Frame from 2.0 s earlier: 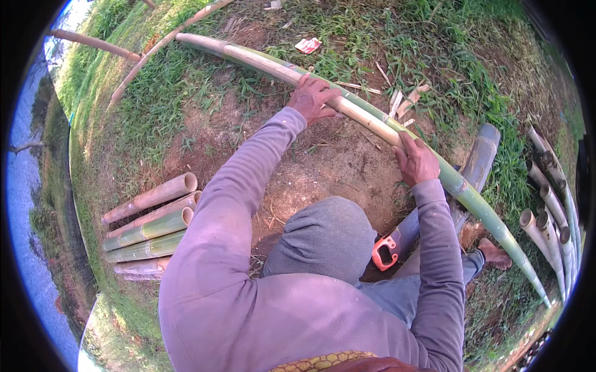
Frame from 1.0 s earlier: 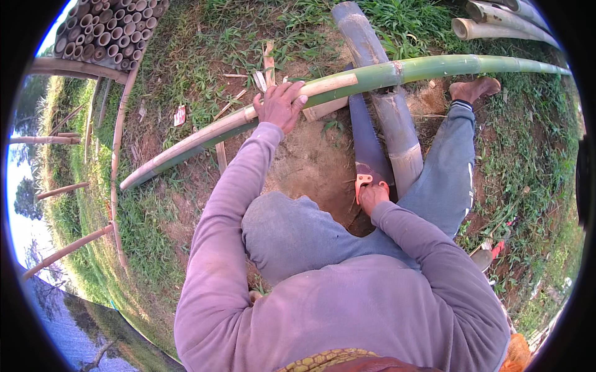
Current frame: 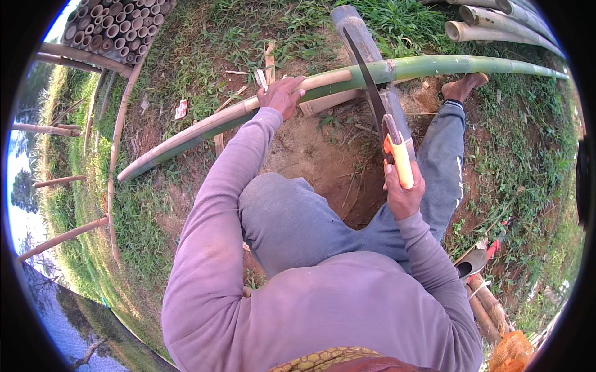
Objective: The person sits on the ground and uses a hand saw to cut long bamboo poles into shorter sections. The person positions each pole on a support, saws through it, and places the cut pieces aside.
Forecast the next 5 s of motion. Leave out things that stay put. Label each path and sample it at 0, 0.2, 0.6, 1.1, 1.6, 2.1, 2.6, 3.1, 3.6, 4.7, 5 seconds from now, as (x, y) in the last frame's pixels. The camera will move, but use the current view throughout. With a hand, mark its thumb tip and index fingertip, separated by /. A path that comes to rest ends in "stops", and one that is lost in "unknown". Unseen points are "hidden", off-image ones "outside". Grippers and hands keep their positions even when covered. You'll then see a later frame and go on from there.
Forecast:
green bamboo pole: (321, 91) (321, 91) (321, 91) (321, 91) (321, 91) (299, 95) (293, 95) stops
pale split bamboo strip: (222, 118) (223, 118) (231, 114) (234, 115) (232, 151) (208, 158) stops
hand saw with orange handle: (384, 121) (369, 115) (367, 114) (374, 132) (363, 100) (366, 103) (366, 102) (369, 102) (377, 137) (368, 97) (385, 149)
left hand: (301, 93)/(301, 78) (298, 95)/(297, 80) (297, 95)/(297, 80) (298, 94)/(296, 80) (296, 151)/(291, 131) (261, 125)/(252, 103) (263, 123)/(254, 103) (263, 122)/(255, 101) (261, 124)/(254, 102) (262, 119)/(256, 99) (258, 123)/(252, 102)
right hand: (385, 168)/(391, 166) (372, 164)/(379, 164) (368, 162)/(376, 167) (377, 178)/(382, 180) (369, 144)/(379, 129) (372, 143)/(384, 120) (368, 140)/(381, 119) (373, 139)/(384, 118) (382, 181)/(393, 156) (378, 131)/(384, 113) (393, 200)/(403, 175)

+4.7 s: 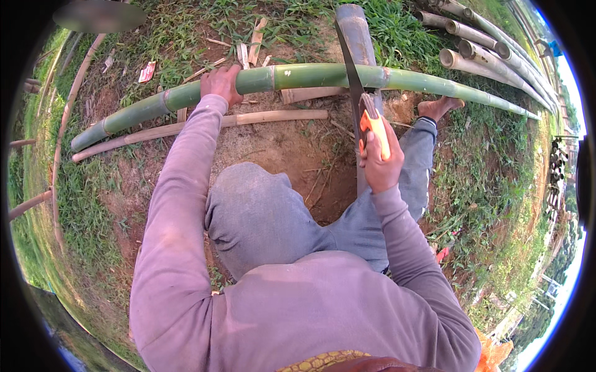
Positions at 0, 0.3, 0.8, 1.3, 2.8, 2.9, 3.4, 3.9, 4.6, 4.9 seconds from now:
green bamboo pole: (282, 77) (279, 77) (281, 76) (281, 77) (280, 77) (283, 76) (287, 76) (285, 74) (288, 53) (296, 53)
hand saw with orange handle: (359, 98) (367, 151) (354, 87) (371, 153) (367, 142) (358, 91) (359, 82) (356, 85) (366, 73) (374, 85)
left hand: (237, 96)/(236, 73) (232, 99)/(230, 76) (235, 98)/(233, 74) (249, 96)/(250, 72) (252, 98)/(251, 73) (256, 97)/(255, 73) (257, 94)/(259, 68) (254, 94)/(255, 69) (264, 66)/(268, 37) (286, 66)/(284, 43)
right hand: (369, 133)/(376, 116) (375, 202)/(385, 179) (355, 128)/(369, 108) (379, 206)/(394, 182) (373, 187)/(387, 166) (365, 132)/(376, 114) (362, 115)/(375, 100) (355, 125)/(372, 107) (366, 115)/(380, 97) (378, 136)/(391, 118)

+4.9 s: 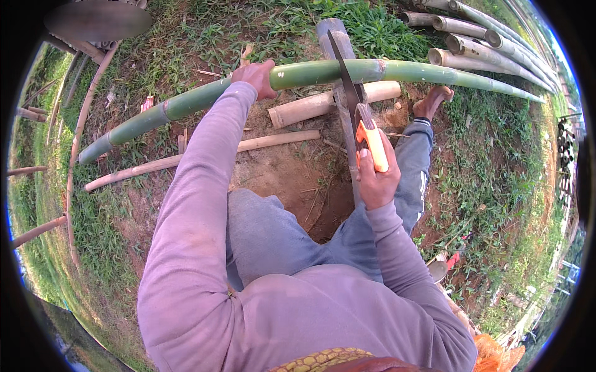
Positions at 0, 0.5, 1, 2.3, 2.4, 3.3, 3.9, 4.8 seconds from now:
green bamboo pole: (282, 76) (276, 78) (276, 79) (279, 78) (277, 80) (272, 84) (270, 85) (267, 85)
hand saw with orange handle: (355, 102) (353, 123) (358, 138) (360, 96) (365, 138) (351, 100) (362, 142) (347, 109)
left hand: (272, 92)/(267, 70) (266, 93)/(263, 70) (268, 100)/(263, 76) (268, 96)/(265, 69) (267, 98)/(262, 74) (261, 100)/(255, 79) (259, 103)/(253, 82) (256, 103)/(252, 80)
right hand: (363, 155)/(376, 134) (374, 160)/(382, 139) (374, 181)/(384, 160) (351, 133)/(365, 114) (359, 185)/(375, 162) (341, 137)/(358, 119) (357, 187)/(372, 166) (335, 141)/(345, 144)

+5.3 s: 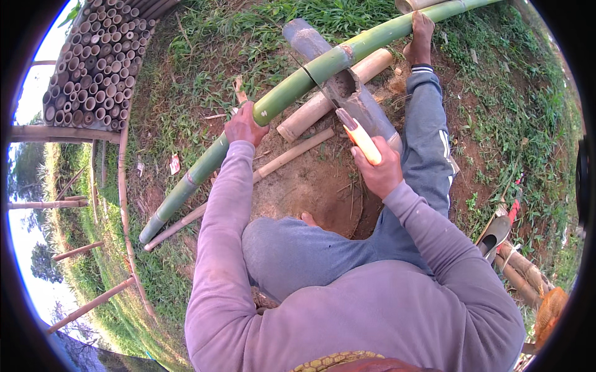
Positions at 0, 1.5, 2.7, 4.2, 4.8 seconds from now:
green bamboo pole: (271, 103) (207, 239) (223, 337) hidden (219, 342)
yellow-green bamboo pole: hidden (369, 84) (369, 84) (432, 32) (328, 97)
hand saw with orange handle: (339, 110) (279, 193) (279, 193) (332, 141) (333, 138)
left hand: (266, 124)/(252, 107) (211, 215)/(220, 223) (247, 270)/(224, 261) (341, 110)/(322, 74) (184, 246)/(170, 222)
right hand: (353, 150)/(364, 147) (351, 161)/(352, 149) (240, 233)/(239, 212) (346, 188)/(350, 177) (406, 67)/(394, 76)

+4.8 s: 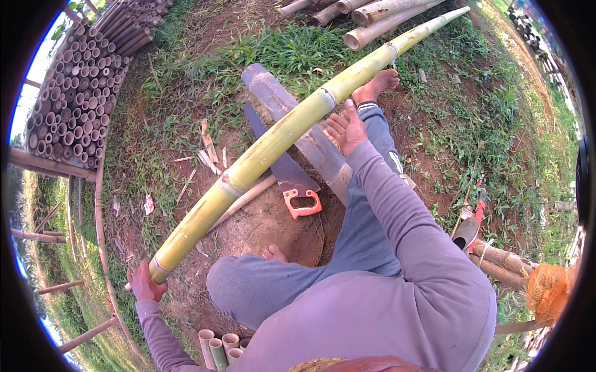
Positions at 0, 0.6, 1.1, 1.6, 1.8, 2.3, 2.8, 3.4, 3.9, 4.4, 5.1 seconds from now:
yellow-green bamboo pole: (279, 138) (223, 190) (215, 195) (180, 232) (179, 233) (177, 220) (165, 236) stops
pale split bamboo strip: (237, 205) (237, 205) (237, 205) (237, 205) (203, 233) (192, 247) (195, 257) (178, 244) (173, 234) (168, 235) (182, 212)
hand saw with orange handle: (289, 174) (289, 174) (281, 185) (222, 224) (222, 224) (222, 224) (222, 224) (222, 224) (222, 224) (222, 224) (284, 198)
left hand: (164, 284)/(149, 262) (159, 257)/(165, 248) (175, 239)/(183, 237) (207, 219)/(202, 215) (185, 217)/(190, 217) (185, 196)/(191, 201) (229, 244)/(229, 242) (206, 233)/(204, 229) (205, 219)/(204, 212) (195, 218)/(194, 210) (242, 188)/(226, 164)
right hand: (349, 100)/(340, 109) (227, 249)/(227, 237) (309, 222)/(311, 206) (274, 204)/(260, 187) (279, 200)/(262, 181) (279, 203)/(272, 193) (288, 220)/(274, 207) (280, 196)/(262, 186) (271, 179)/(255, 170) (254, 176)/(245, 164) (304, 233)/(304, 223)

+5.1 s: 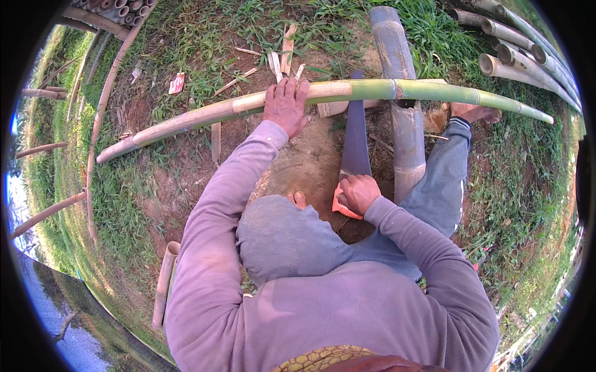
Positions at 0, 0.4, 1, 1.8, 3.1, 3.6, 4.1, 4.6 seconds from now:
yellow-green bamboo pole: (359, 89) (344, 88) (350, 91) (345, 94) (323, 90) (329, 99) stops
pale split bamboo strip: (223, 109) (232, 105) (249, 105) (254, 111) (255, 202) stops
hand saw with orange handle: (355, 158) (365, 163) (469, 201) (405, 152) (404, 132) (397, 139) (399, 133) (399, 144)
left hand: (305, 116)/(305, 82) (288, 98)/(297, 78) (313, 99)/(322, 76) (314, 96)/(324, 79) (243, 118)/(238, 98) (274, 127)/(267, 106) stops
right hand: (340, 198)/(346, 188) (349, 219)/(351, 208) (456, 261)/(461, 245) (387, 194)/(393, 189) (392, 154)/(407, 133) (408, 150)/(416, 131) (409, 142)/(417, 124) (414, 161)/(420, 143)

